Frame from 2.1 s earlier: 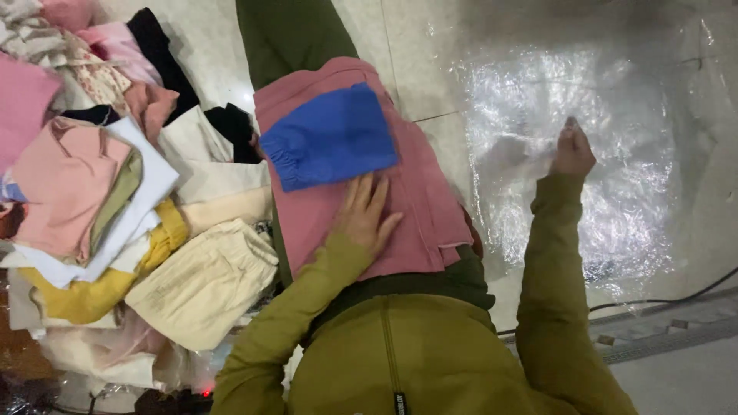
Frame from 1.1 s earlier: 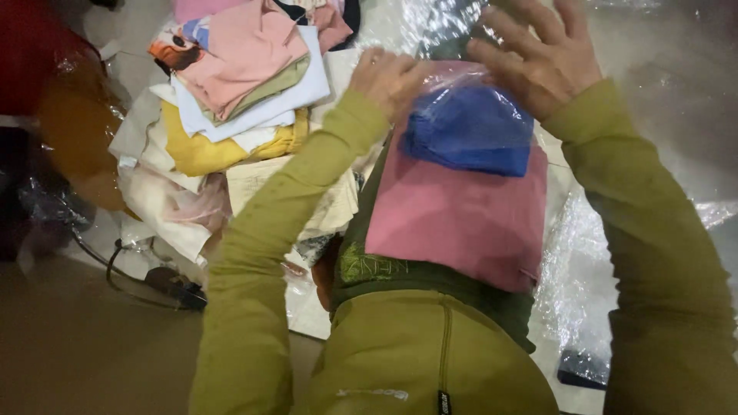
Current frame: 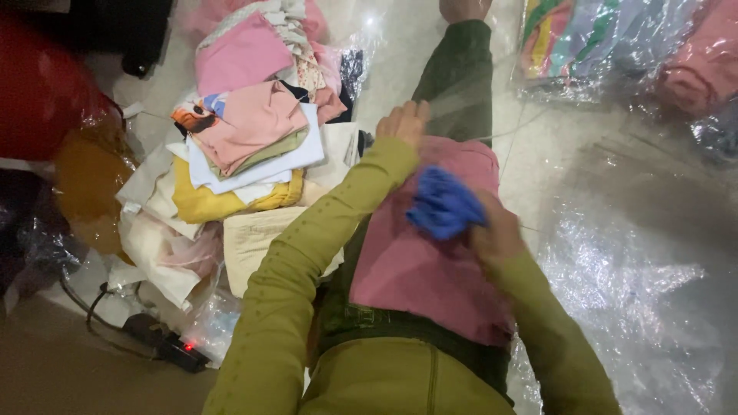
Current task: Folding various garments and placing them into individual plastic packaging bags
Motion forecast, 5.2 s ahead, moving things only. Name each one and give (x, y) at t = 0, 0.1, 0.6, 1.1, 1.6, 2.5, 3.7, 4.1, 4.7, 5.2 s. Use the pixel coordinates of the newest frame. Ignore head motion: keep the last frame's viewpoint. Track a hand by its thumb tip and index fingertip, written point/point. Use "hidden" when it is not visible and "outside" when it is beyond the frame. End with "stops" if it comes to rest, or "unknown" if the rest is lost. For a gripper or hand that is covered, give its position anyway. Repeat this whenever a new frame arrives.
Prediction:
blue shorts: (445, 204) (506, 225) (504, 230) (504, 220) (500, 197) (460, 120) (454, 164) (455, 178) (439, 154) (453, 182)
clear plastic bag: (432, 98) (446, 108) (467, 167) (451, 197) (458, 195) (457, 191) (451, 186) (454, 197) (453, 196) (445, 197)
left hand: (422, 131)/(426, 112) (417, 137)/(428, 103) (454, 176)/(459, 161) (487, 255)/(521, 251) (494, 225)/(509, 206) (400, 211)/(401, 199) (372, 200)/(382, 205) (417, 190)/(410, 155) (463, 182)/(463, 163) (455, 168)/(457, 145)
right hand: (463, 195)/(445, 191) (517, 232)/(504, 212) (519, 232)/(518, 214) (520, 225)/(515, 210) (511, 204)/(493, 195) (583, 304)/(566, 325) (569, 230)/(556, 231) (543, 234)/(533, 254) (456, 169)/(463, 149) (458, 169)/(468, 149)

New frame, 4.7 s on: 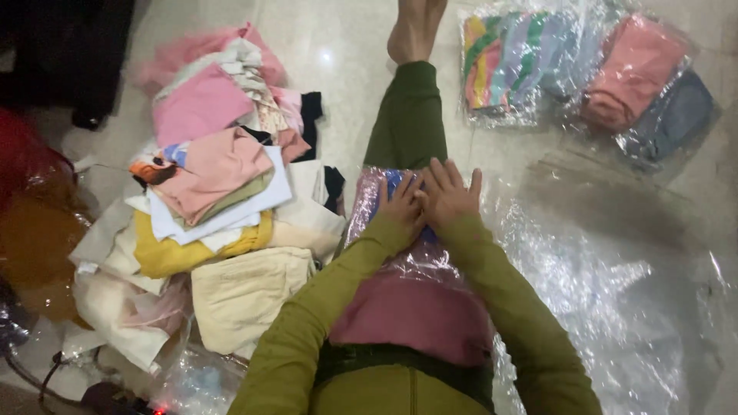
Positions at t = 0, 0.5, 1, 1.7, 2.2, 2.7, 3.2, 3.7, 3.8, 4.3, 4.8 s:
blue shorts: (404, 187) (418, 210) (427, 213) (430, 222) (426, 227) (463, 255) (461, 239) (681, 55) (680, 25) hidden hidden
clear plastic bag: (421, 225) (411, 222) (421, 231) (428, 247) (422, 252) (450, 274) (460, 256) (657, 72) (671, 42) hidden hidden
left hand: (429, 210)/(426, 193) (419, 199)/(419, 177) (405, 192)/(387, 173) (400, 197)/(388, 173) (405, 211)/(390, 194) (428, 231)/(421, 208) (421, 207)/(407, 181) (408, 206)/(401, 187) (410, 209)/(404, 191) (428, 213)/(428, 195) (244, 166)/(226, 148)
right hand: (420, 199)/(425, 181) (423, 199)/(430, 179) (462, 207)/(459, 189) (473, 210)/(469, 193) (470, 214)/(489, 195) (507, 260)/(495, 209) (505, 254)/(510, 196) (679, 95)/outside (677, 59)/(703, 26) (425, 216)/(425, 189) (413, 243)/(414, 214)

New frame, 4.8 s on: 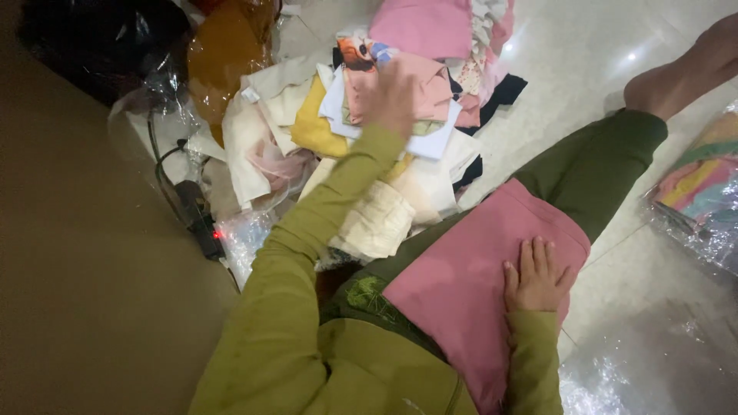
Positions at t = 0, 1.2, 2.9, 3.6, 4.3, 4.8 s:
light pink garment: (404, 83) (582, 236) (630, 232) (518, 259) (679, 251) (591, 290)
left hand: (408, 99)/(405, 74) (560, 241)/(556, 234) (477, 196)/(460, 191) (527, 184)/(538, 180) (595, 134)/(625, 117) (541, 161)/(535, 166)
right hand: (505, 264)/(526, 241) (514, 256)/(563, 245) (697, 378)/(691, 374) (481, 332)/(484, 306) (687, 388)/outside (714, 344)/(712, 336)

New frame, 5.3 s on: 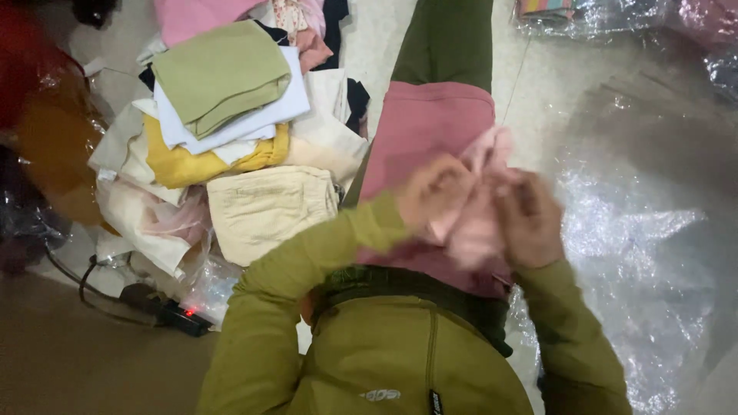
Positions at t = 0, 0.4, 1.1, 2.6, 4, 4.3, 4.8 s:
light pink garment: (473, 202) (476, 215) (454, 169) (434, 155) (429, 169) (414, 165) (406, 186)
clear plastic bag: hidden hidden (622, 260) (478, 213) (422, 62) (420, 58) (415, 47)
left hand: (452, 166)/(462, 150) (453, 199)/(466, 115) (420, 236)/(420, 220) (508, 150)/(525, 148) (372, 46)/(370, 17) (378, 52)/(378, 24) (395, 59)/(394, 32)
right hand: (495, 179)/(497, 176) (497, 216)/(493, 202) (507, 227)/(513, 206) (463, 251)/(489, 205) (460, 169)/(501, 135) (409, 167)/(447, 122) (412, 176)/(404, 167)

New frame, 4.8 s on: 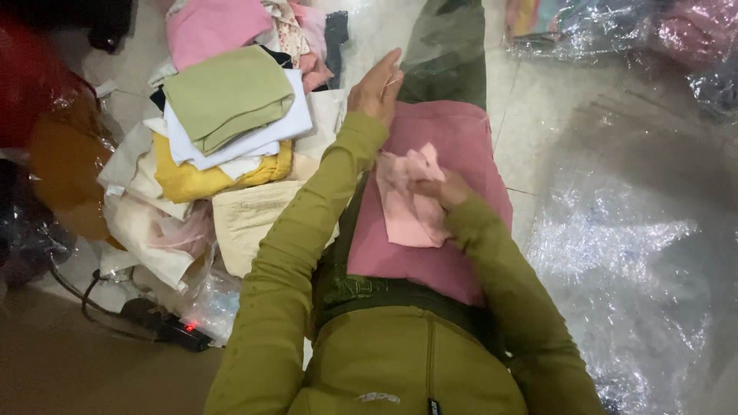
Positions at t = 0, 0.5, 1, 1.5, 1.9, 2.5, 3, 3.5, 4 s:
light pink garment: (411, 196) (475, 192) (495, 130) (512, 106) (456, 103) (433, 116) (433, 116) (433, 116) (438, 98)
clear plastic bag: (421, 63) (439, 96) (461, 106) (506, 121) (459, 148) (454, 185) (446, 173) (429, 159) (448, 119)
left hand: (400, 75)/(399, 50) (440, 124)/(445, 95) (483, 184)/(508, 161) (487, 208)/(518, 169) (447, 236)/(465, 214) (392, 228)/(414, 205) (397, 237)/(417, 205) (360, 167)/(374, 147) (348, 94)/(365, 98)
right hand: (416, 187)/(408, 178) (499, 195)/(496, 181) (521, 125)/(512, 117) (544, 111)/(543, 110) (490, 130)/(472, 140) (576, 201)/(573, 175) (560, 195)/(568, 157) (573, 169)/(565, 154) (636, 137)/(619, 143)

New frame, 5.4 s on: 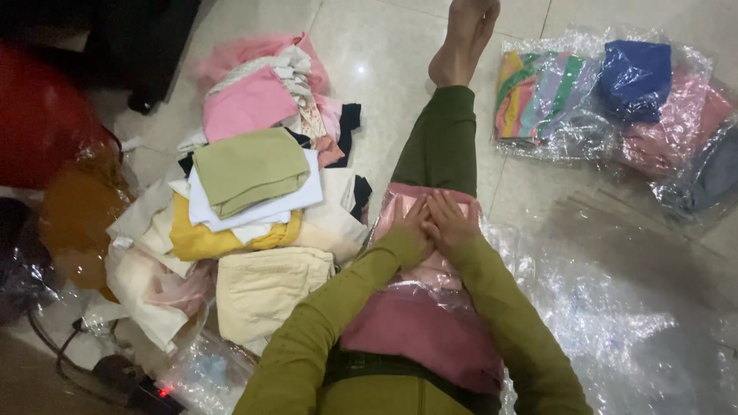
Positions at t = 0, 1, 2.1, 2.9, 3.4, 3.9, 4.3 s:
light pink garment: (429, 242) (428, 257) outside hidden hidden hidden hidden
clear plastic bag: (429, 254) (430, 274) outside hidden hidden hidden hidden
light green shorts: (250, 169) (250, 169) (250, 169) (250, 169) (264, 166) (356, 179) (463, 227)
left hand: (440, 237)/(447, 209) (412, 220)/(399, 202) (434, 224)/(426, 200) (442, 234)/(447, 224) (281, 197)/(264, 165) (324, 162)/(326, 162) (436, 234)/(427, 190)
right hand: (422, 222)/(428, 196) (500, 291)/(491, 291) outside (441, 266)/(434, 261) (439, 256)/(435, 248) (438, 251)/(445, 228) (493, 246)/(498, 221)

